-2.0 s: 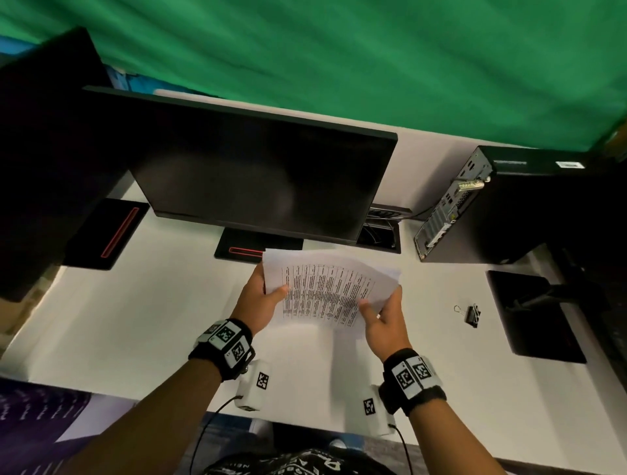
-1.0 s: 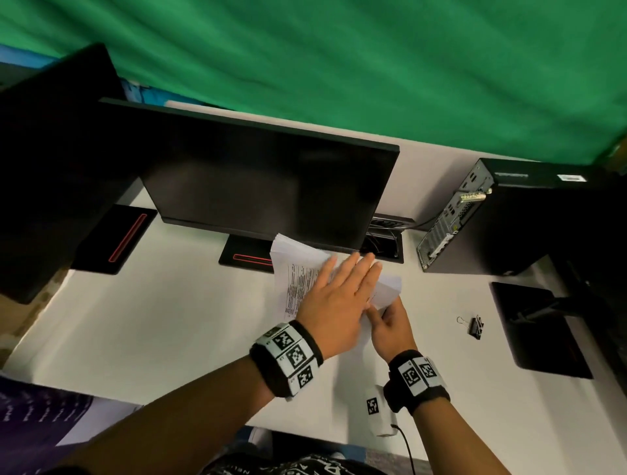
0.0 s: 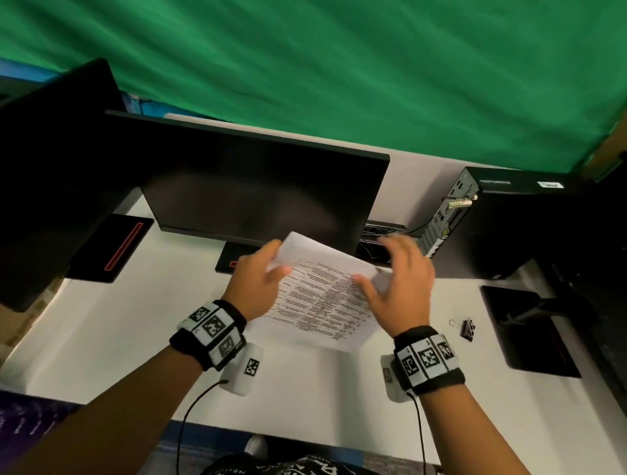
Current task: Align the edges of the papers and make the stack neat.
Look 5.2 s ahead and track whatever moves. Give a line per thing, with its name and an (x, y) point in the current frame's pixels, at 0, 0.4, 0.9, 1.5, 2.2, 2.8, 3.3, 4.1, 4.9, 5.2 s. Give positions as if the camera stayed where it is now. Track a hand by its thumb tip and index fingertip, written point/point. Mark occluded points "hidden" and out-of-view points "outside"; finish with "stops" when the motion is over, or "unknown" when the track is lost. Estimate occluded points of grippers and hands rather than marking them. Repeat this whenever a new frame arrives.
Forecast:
stack of printed papers: (318, 294) (321, 299) (323, 318) (323, 315) (325, 318) (335, 311) (338, 291) (327, 298) stops
left hand: (287, 263)/(291, 256) (260, 284)/(254, 262) (277, 284)/(274, 275) (270, 271)/(278, 274) (263, 308)/(273, 296) (307, 288)/(295, 252) (294, 249)/(300, 234) (292, 259)/(291, 260) (284, 247)/(292, 261) (281, 247)/(292, 262)
right hand: (355, 274)/(378, 243) (376, 302)/(373, 287) (374, 311)/(386, 298) (390, 296)/(383, 300) (377, 320)/(383, 311) (377, 293)/(379, 286) (384, 262)/(427, 235) (367, 286)/(369, 280) (381, 267)/(367, 281) (382, 267)/(367, 280)

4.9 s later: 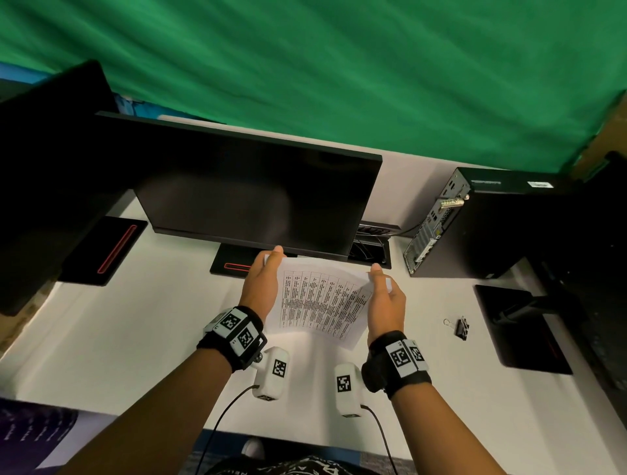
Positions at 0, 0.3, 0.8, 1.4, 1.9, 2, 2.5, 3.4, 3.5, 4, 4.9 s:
stack of printed papers: (321, 301) (321, 299) (321, 299) (323, 298) (321, 296) (323, 294) (317, 303) (345, 298) (306, 297) (322, 305) (321, 287)
left hand: (278, 248)/(286, 261) (274, 247)/(286, 262) (272, 243)/(288, 261) (278, 246)/(288, 261) (286, 271)/(287, 261) (286, 271)/(287, 263) (286, 285)/(286, 272) (290, 276)/(294, 261) (289, 281)/(290, 263) (288, 276)/(291, 262) (275, 277)/(273, 260)
right hand: (375, 266)/(360, 281) (375, 266)/(361, 279) (377, 264)/(363, 282) (379, 262)/(364, 280) (364, 287)/(369, 272) (369, 287)/(375, 272) (357, 282)/(388, 239) (278, 312)/(277, 251) (292, 290)/(305, 235) (361, 288)/(372, 275) (357, 291)/(365, 276)

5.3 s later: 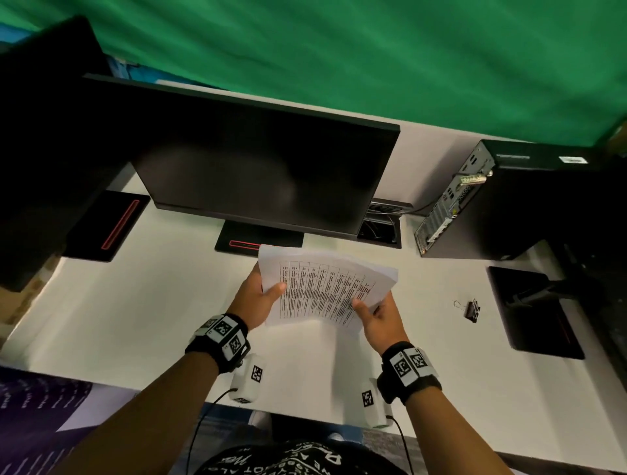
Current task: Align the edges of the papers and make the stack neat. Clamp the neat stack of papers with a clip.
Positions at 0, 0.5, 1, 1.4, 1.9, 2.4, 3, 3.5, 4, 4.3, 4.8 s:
stack of printed papers: (321, 287) (320, 288) (323, 288) (319, 291) (324, 285) (326, 274) stops
black binder clip: (472, 310) (472, 310) (472, 310) (472, 310) (472, 310) (472, 310) (472, 310) (472, 310) (471, 303) (453, 320) (413, 196)
left hand: (283, 284)/(282, 265) (286, 261)/(283, 243) (282, 231)/(288, 235) (267, 283)/(272, 238) (284, 246)/(290, 232) (286, 259)/(282, 238) (287, 268)/(283, 245) (285, 268)/(286, 249) stops
right hand: (352, 299)/(364, 280) (359, 285)/(379, 262) (384, 255)/(372, 262) (369, 287)/(379, 256) (368, 265)/(378, 253) (368, 268)/(379, 259) (368, 283)/(377, 273) (372, 298)/(377, 274) (474, 310)/(472, 289) (460, 316)/(461, 314) (421, 209)/(437, 178)

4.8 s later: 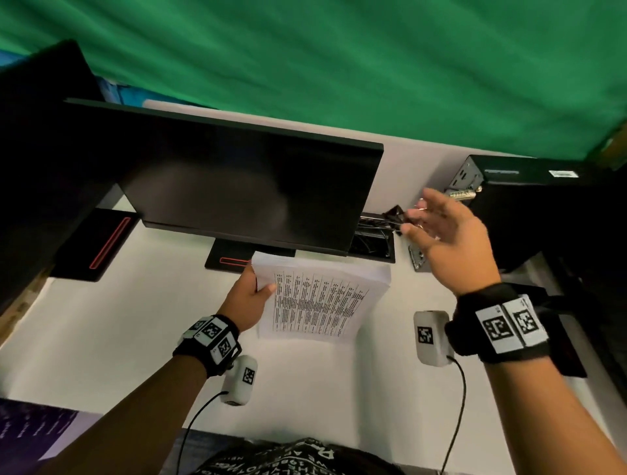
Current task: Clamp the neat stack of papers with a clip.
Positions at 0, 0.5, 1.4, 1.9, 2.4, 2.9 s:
stack of printed papers: (317, 298) (304, 304) (307, 308) (314, 333) (315, 329) (332, 308)
black binder clip: (396, 217) (290, 268) (266, 268) (288, 272) (297, 275) (301, 234)
left hand: (272, 286)/(274, 268) (272, 285)/(272, 260) (272, 286)/(272, 260) (278, 298)/(280, 268) (279, 296)/(280, 267) (285, 276)/(284, 251)
right hand: (406, 229)/(422, 197) (307, 281)/(311, 265) (288, 252)/(286, 238) (284, 294)/(301, 248) (295, 286)/(311, 252) (370, 356)/(371, 341)

